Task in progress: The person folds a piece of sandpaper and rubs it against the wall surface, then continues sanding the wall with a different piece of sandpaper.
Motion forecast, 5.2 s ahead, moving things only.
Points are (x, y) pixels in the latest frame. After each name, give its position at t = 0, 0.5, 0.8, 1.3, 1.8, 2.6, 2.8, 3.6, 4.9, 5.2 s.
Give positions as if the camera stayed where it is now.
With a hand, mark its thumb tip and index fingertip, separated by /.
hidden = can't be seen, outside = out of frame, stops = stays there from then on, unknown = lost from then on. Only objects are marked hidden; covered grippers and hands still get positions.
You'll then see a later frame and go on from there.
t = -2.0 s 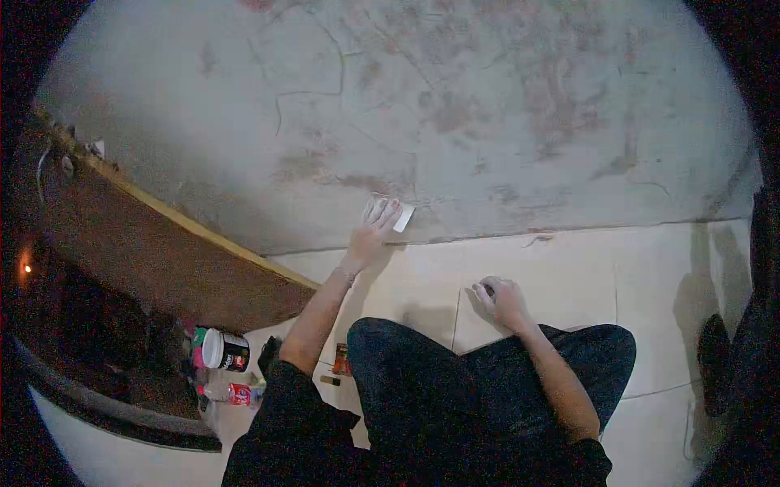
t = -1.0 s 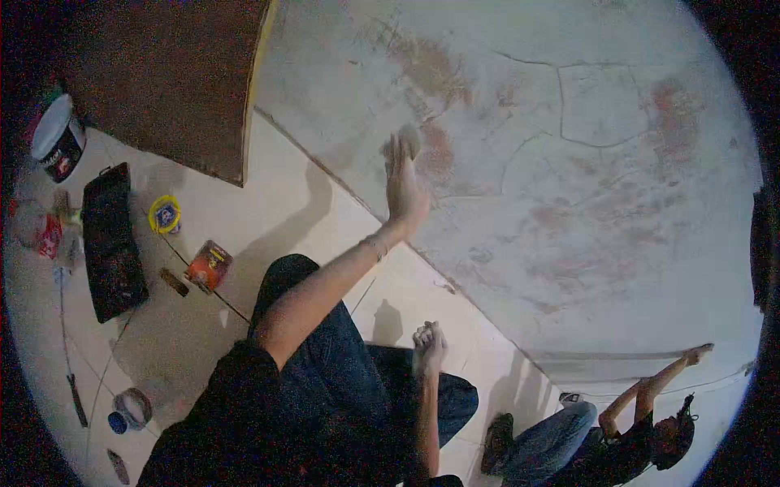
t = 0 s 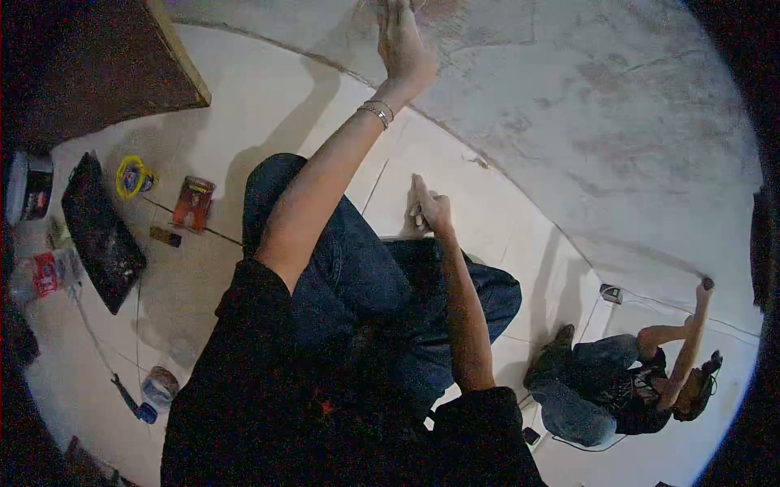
folded sandpaper with white backing: hidden hidden hidden outside outside hidden hidden hidden (503, 150) (504, 148)
left hand: (419, 19)/outside (421, 39)/outside (415, 22)/outside (408, 4)/outside outside (433, 19)/outside outside (443, 11)/outside (484, 169)/(499, 166) (492, 172)/(506, 166)
right hand: (418, 176)/(413, 210) (423, 168)/(414, 204) (426, 165)/(416, 202) (414, 175)/(417, 194) (422, 164)/(420, 191) (425, 164)/(420, 183) (427, 163)/(425, 185) (432, 162)/(424, 188) (359, 248)/(370, 184) (447, 196)/(467, 158)

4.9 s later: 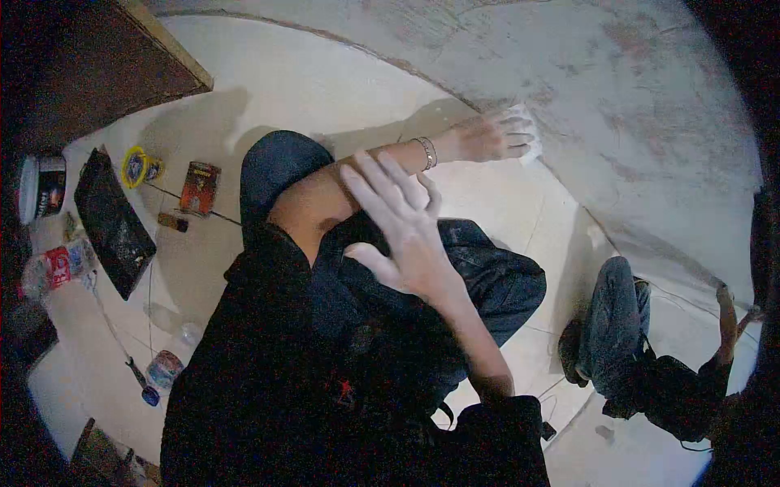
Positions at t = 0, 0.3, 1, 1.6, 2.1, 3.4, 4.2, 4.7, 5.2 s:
folded sandpaper with white backing: (524, 131) (525, 129) (547, 127) (569, 141) (564, 150) (514, 91) (514, 89) (514, 123) (548, 147)
left hand: (503, 152)/(519, 149) (511, 155)/(527, 149) (533, 145)/(551, 137) (558, 153)/(563, 147) (554, 164)/(554, 160) (498, 89)/(499, 78) (480, 83)/(491, 66) (506, 115)/(509, 108) (532, 126)/(537, 101)
right hand: (353, 238)/(366, 167) (457, 181)/(479, 137) (544, 220)/(538, 194) (510, 224)/(516, 205) (447, 256)/(452, 224) (413, 194)/(409, 187) (427, 175)/(425, 167) (502, 144)/(527, 140) (540, 163)/(546, 151)

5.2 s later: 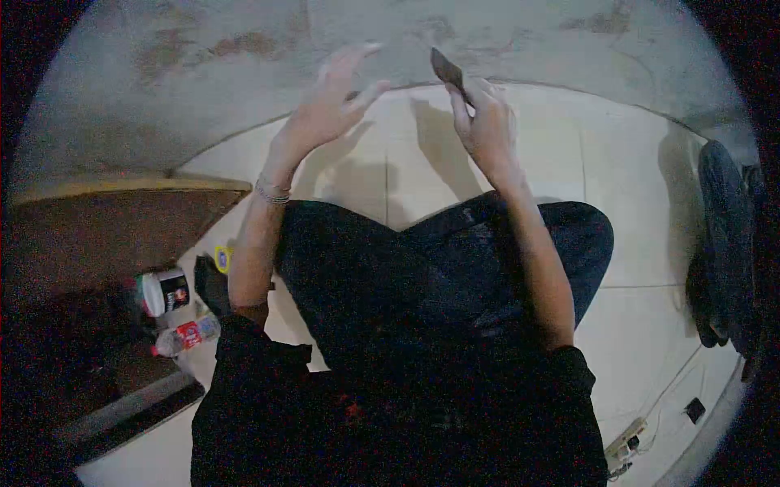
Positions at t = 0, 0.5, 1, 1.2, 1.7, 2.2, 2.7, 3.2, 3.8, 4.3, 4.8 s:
folded sandpaper with white backing: (448, 73) (443, 92) (433, 86) (466, 67) (528, 43) (492, 32) (493, 28) (540, 28) (468, 47) (476, 44) (518, 25)
left hand: (379, 82)/(373, 56) (302, 102)/(298, 104) (324, 87)/(270, 63) (324, 88)/(272, 61) (324, 87)/(273, 62) (326, 87)/(276, 62) (325, 86)/(276, 60) (323, 84)/(276, 59) (324, 90)/(277, 61) (322, 100)/(281, 67) (320, 102)/(280, 73)
right hand: (453, 94)/(455, 77) (449, 103)/(447, 93) (444, 101)/(439, 88) (464, 92)/(463, 59) (510, 63)/(533, 27) (479, 48)/(485, 14) (487, 47)/(489, 7) (508, 43)/(519, 9) (470, 61)/(468, 26) (475, 57)/(480, 23) (497, 46)/(512, 11)

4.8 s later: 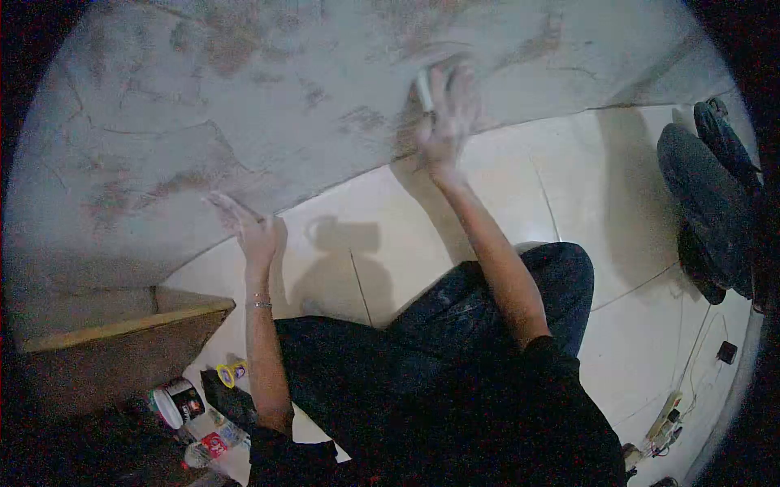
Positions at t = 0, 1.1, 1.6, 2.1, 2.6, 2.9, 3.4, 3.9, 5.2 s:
folded sandpaper with white backing: (441, 85) (422, 104) (406, 113) (370, 135) (394, 101) (474, 66) (462, 69) (463, 73) (423, 95)
left hand: (271, 216)/(224, 198) (277, 220)/(249, 202) (275, 210)/(236, 197) (274, 215)/(258, 212) (277, 216)/(237, 203) (275, 216)/(233, 204) (276, 213)/(235, 200) (278, 217)/(243, 208) (269, 211)/(217, 193)
right hand: (426, 116)/(431, 72) (415, 124)/(417, 85) (405, 132)/(399, 94) (387, 147)/(366, 114) (405, 118)/(388, 88) (443, 96)/(446, 59) (439, 99)/(438, 62) (443, 101)/(446, 63) (409, 115)/(405, 79)

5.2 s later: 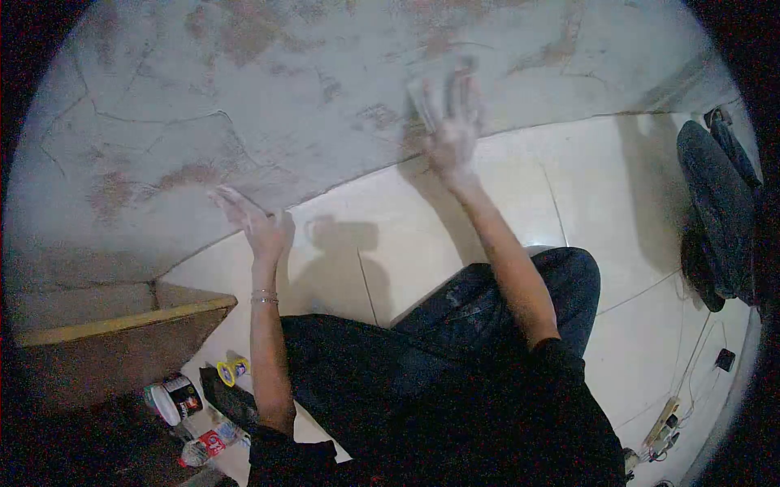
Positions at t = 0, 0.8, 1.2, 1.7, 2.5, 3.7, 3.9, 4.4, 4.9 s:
folded sandpaper with white backing: (439, 95) (483, 79) (407, 110) (413, 115) (424, 105) (443, 77) (494, 57) (512, 57) (505, 60)
left hand: (275, 208)/(222, 188) (277, 208)/(223, 188) (279, 209)/(222, 187) (273, 215)/(229, 194) (283, 203)/(247, 191) (279, 209)/(235, 193) (276, 213)/(235, 193) (282, 207)/(236, 191) (282, 208)/(248, 197)
right hand: (422, 115)/(422, 78) (453, 104)/(463, 64) (422, 127)/(397, 96) (416, 127)/(391, 97) (410, 123)/(401, 90) (438, 101)/(427, 62) (469, 88)/(476, 44) (472, 88)/(488, 47) (464, 92)/(487, 50)

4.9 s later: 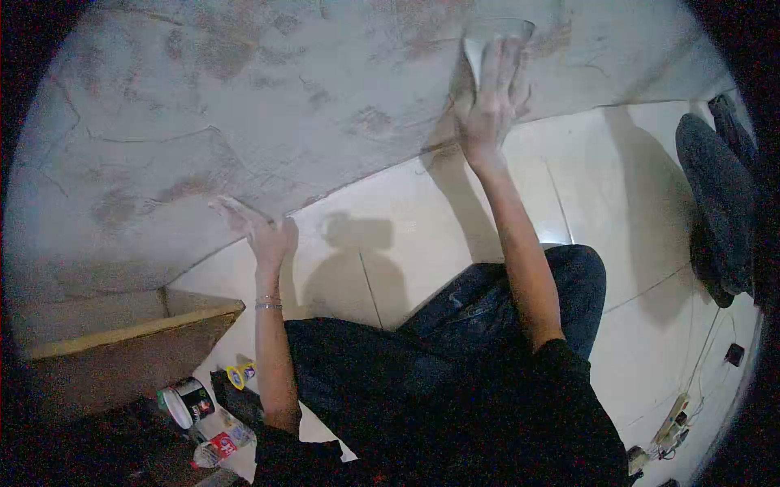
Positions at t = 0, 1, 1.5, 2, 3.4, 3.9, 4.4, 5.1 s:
folded sandpaper with white backing: (495, 55) (502, 48) (433, 73) (399, 101) (480, 54) (466, 53) (461, 55) (438, 67)
left hand: (283, 215)/(249, 206) (279, 223)/(244, 205) (275, 221)/(236, 202) (285, 220)/(247, 204) (278, 214)/(225, 197) (276, 208)/(223, 198) (285, 211)/(232, 197) (282, 207)/(231, 196)
right hand: (455, 90)/(475, 45) (465, 90)/(487, 46) (439, 109)/(450, 62) (431, 119)/(422, 81) (457, 98)/(469, 60) (464, 92)/(464, 55) (457, 95)/(460, 58) (440, 107)/(434, 73)

